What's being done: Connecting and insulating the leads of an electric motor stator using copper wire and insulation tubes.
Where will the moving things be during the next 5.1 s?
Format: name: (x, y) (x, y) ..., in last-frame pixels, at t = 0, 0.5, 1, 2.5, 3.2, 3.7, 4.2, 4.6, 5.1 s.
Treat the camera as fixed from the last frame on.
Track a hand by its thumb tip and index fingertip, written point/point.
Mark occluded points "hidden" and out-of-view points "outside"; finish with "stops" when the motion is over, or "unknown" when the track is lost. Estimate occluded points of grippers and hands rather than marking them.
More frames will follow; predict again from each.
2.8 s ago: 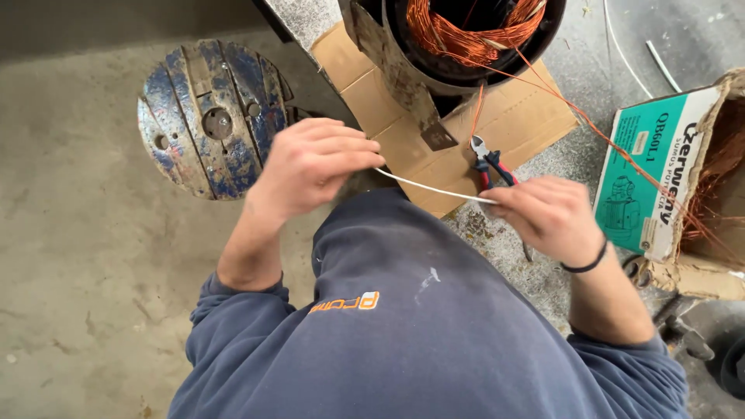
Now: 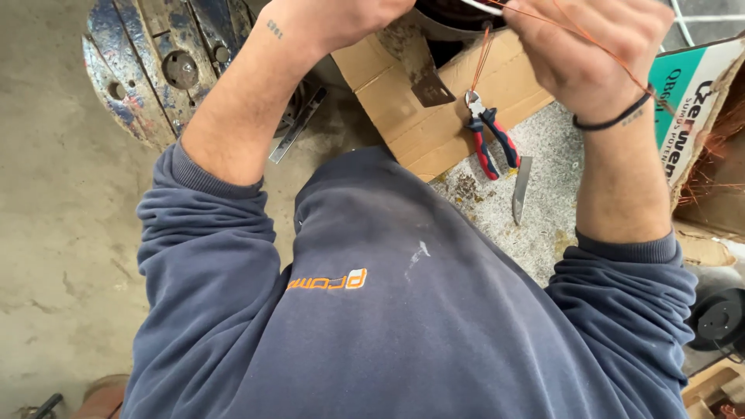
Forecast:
white insulation tube: (480, 6) outside outside (562, 10) (531, 4) (539, 59) (507, 5) (491, 29) (477, 8)

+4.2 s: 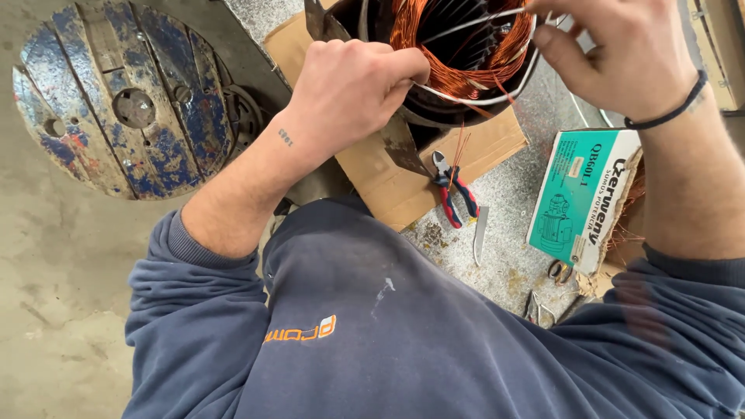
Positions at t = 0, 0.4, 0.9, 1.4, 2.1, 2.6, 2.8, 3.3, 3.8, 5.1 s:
white insulation tube: (510, 95) (495, 113) (485, 94) (469, 93) (474, 91) (473, 110) (472, 117) (468, 138) (471, 138) (476, 114)
left hand: (409, 77)/(418, 73) (407, 77)/(418, 73) (407, 77)/(418, 73) (409, 79)/(420, 76) (412, 78)/(418, 72) (404, 95)/(412, 93) (415, 101)/(418, 98) (411, 121)/(431, 115) (418, 118)/(439, 112) (425, 100)/(432, 97)
right hand: (558, 23)/(548, 5) (514, 87)/(510, 68) (513, 91)/(487, 46) (503, 75)/(495, 57) (501, 76)/(492, 68) (520, 103)/(489, 80) (506, 96)/(486, 80) (490, 124)/(478, 119) (492, 143)/(483, 128) (519, 109)/(480, 75)

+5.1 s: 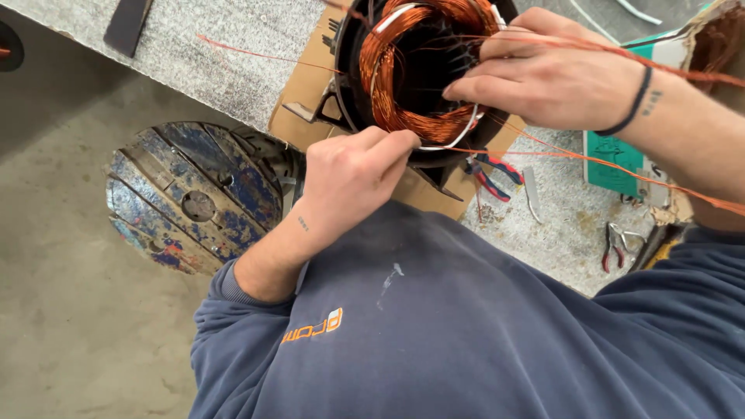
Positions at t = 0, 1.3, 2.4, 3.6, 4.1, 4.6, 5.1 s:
white insulation tube: (462, 134) (675, 330) (469, 268) (541, 253) (556, 187) (569, 129) (538, 198)
red and black diagonal cutters: (489, 172) (489, 172) (536, 178) (505, 253) (503, 230) (531, 253) (552, 266)
left hand: (406, 148)/(410, 145) (596, 322)/(598, 309) (451, 299)/(453, 298) (500, 268)/(498, 266) (491, 242)/(486, 238) (553, 123)/(546, 120) (500, 178)/(510, 167)
right hand: (507, 99)/(450, 90) (619, 309)/(647, 298) (511, 191)/(518, 184) (511, 273)/(509, 250) (515, 268)/(502, 250) (535, 273)/(552, 252) (560, 261)/(564, 248)

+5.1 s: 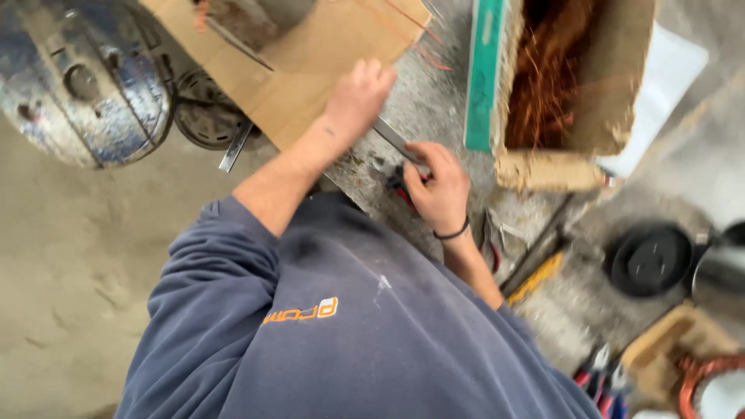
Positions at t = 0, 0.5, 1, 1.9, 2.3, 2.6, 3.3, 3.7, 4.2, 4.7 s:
white insulation tube: (403, 109) (356, 170) (307, 236) (178, 357) (202, 348) (227, 319) (295, 308) (240, 351) (240, 367) (233, 359)
red and black diagonal cutters: (403, 182) (427, 238) stops
left hand: (377, 92)/(386, 79) (333, 173)/(339, 144) (295, 291)/(307, 288) (172, 360)/(175, 341) (186, 350)/(186, 340) (215, 334)/(215, 322) (275, 303)/(293, 295) (223, 363)/(214, 348) (222, 377)/(224, 365) (213, 364)/(218, 347)
right hand: (404, 165)/(409, 147) (367, 168)/(369, 141) (310, 233)/(310, 233) (198, 336)/(200, 333) (222, 313)/(222, 313) (250, 283)/(250, 281) (309, 311)/(302, 305) (243, 356)/(253, 348) (254, 369)/(270, 366) (249, 372)/(270, 368)

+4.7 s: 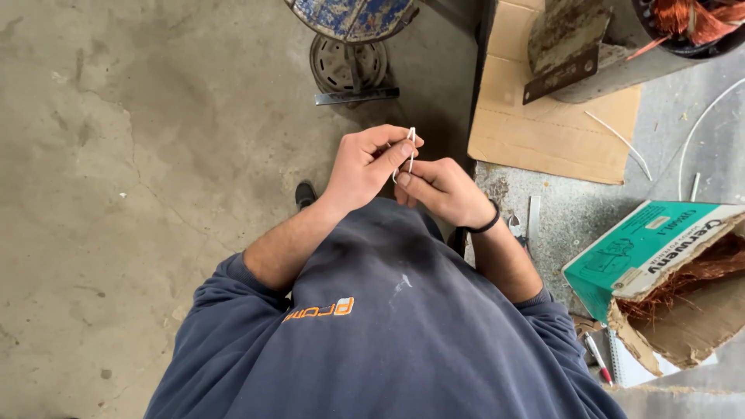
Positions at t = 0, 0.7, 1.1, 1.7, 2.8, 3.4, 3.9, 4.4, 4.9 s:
white insulation tube: (410, 158) (406, 165) (407, 133) (432, 107) hidden (395, 188) (414, 207) (421, 207) (428, 207)
left hand: (408, 143)/(415, 141) (418, 141)/(421, 144) (403, 117)/(418, 141) (408, 134)/(407, 89) (426, 148)/(429, 142) (395, 180)/(400, 191) (413, 202)/(430, 205) (413, 203)/(415, 202) (427, 210)/(434, 209)
right hand: (403, 178)/(403, 195) (422, 135)/(421, 126) (429, 109)/(428, 110) (482, 90)/(475, 94) (439, 121)/(435, 126) (433, 145)/(414, 122) (434, 161)/(411, 140) (428, 162)/(416, 154) (427, 175)/(421, 173)

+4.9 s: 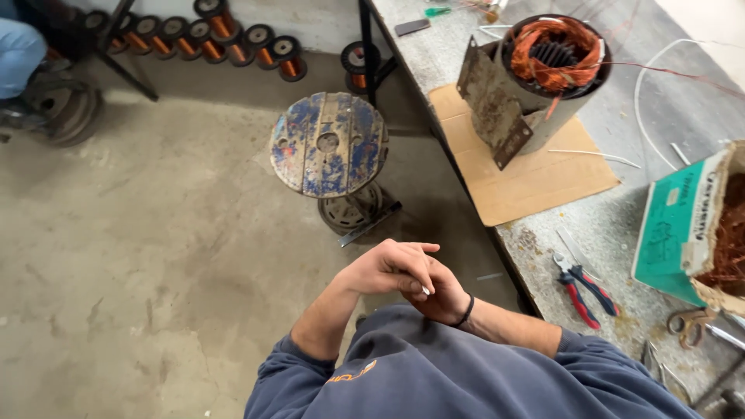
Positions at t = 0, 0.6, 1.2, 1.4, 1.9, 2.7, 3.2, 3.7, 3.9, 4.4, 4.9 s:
white insulation tube: (425, 290) (370, 216) (425, 195) (429, 191) (418, 201) (417, 206) (419, 208) (422, 220) (424, 225) (424, 240) (419, 233)
red and black diagonal cutters: (579, 289) (574, 274) (599, 249) (614, 217) (486, 192) (440, 199) (440, 201) (443, 212) (445, 216) (444, 235) (534, 161)
left hand: (422, 293)/(426, 289) (369, 216)/(375, 212) (418, 195)/(425, 196) (423, 196)/(430, 198) (412, 200)/(417, 206) (414, 209)/(416, 209) (416, 210)/(418, 210) (420, 220)/(419, 225) (421, 227)/(422, 231) (421, 240)/(420, 244) (418, 237)/(426, 233)
right hand: (413, 266)/(408, 268) (531, 235)/(540, 219) (606, 228)/(606, 220) (661, 224)/(607, 220) (481, 212)/(468, 195) (455, 187)/(433, 176) (456, 186)/(435, 176) (457, 193)/(453, 188) (459, 205)/(453, 195) (465, 230)/(451, 218) (529, 173)/(543, 160)

